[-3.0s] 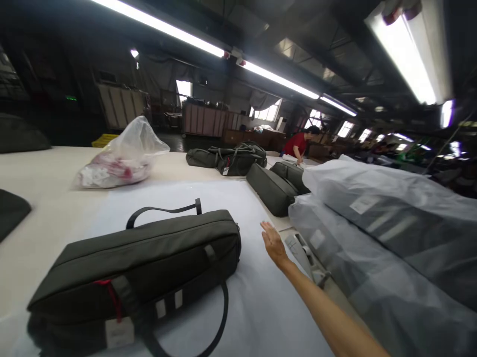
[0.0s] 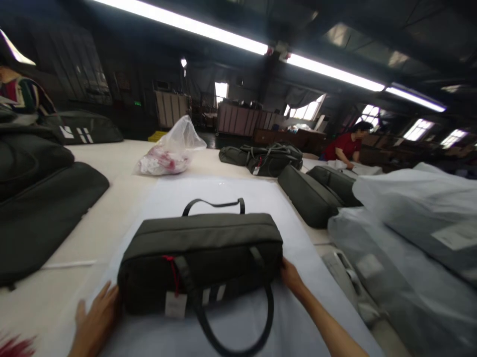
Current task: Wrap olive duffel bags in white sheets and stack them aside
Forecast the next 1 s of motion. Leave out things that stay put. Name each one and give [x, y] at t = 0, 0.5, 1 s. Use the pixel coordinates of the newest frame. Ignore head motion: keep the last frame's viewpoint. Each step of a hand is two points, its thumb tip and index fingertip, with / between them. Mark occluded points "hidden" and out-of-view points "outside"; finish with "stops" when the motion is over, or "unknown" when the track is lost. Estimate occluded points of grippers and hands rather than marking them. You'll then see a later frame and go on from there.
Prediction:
olive duffel bag with white stripes and tag: [201, 261] [199, 266] [193, 298]
right hand: [278, 265]/[269, 253] [286, 232]/[285, 222] [275, 251]/[278, 239]

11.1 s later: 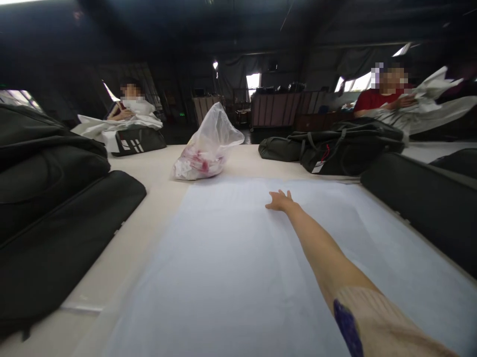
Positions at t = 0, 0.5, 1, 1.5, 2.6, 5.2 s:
right hand: [266, 206]/[268, 194] [271, 213]/[271, 208] [306, 235]/[302, 233] unknown

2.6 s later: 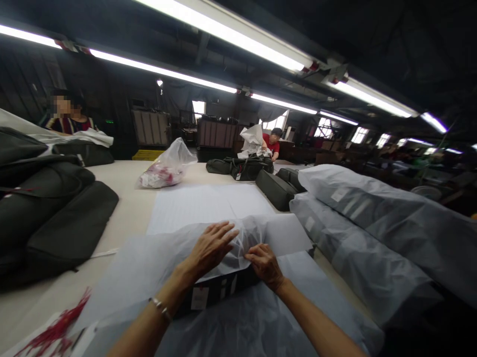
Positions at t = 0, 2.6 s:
white wrapping sheet: [212, 253] [241, 252]
right hand: [250, 257]/[244, 258] [287, 335]/[285, 317]

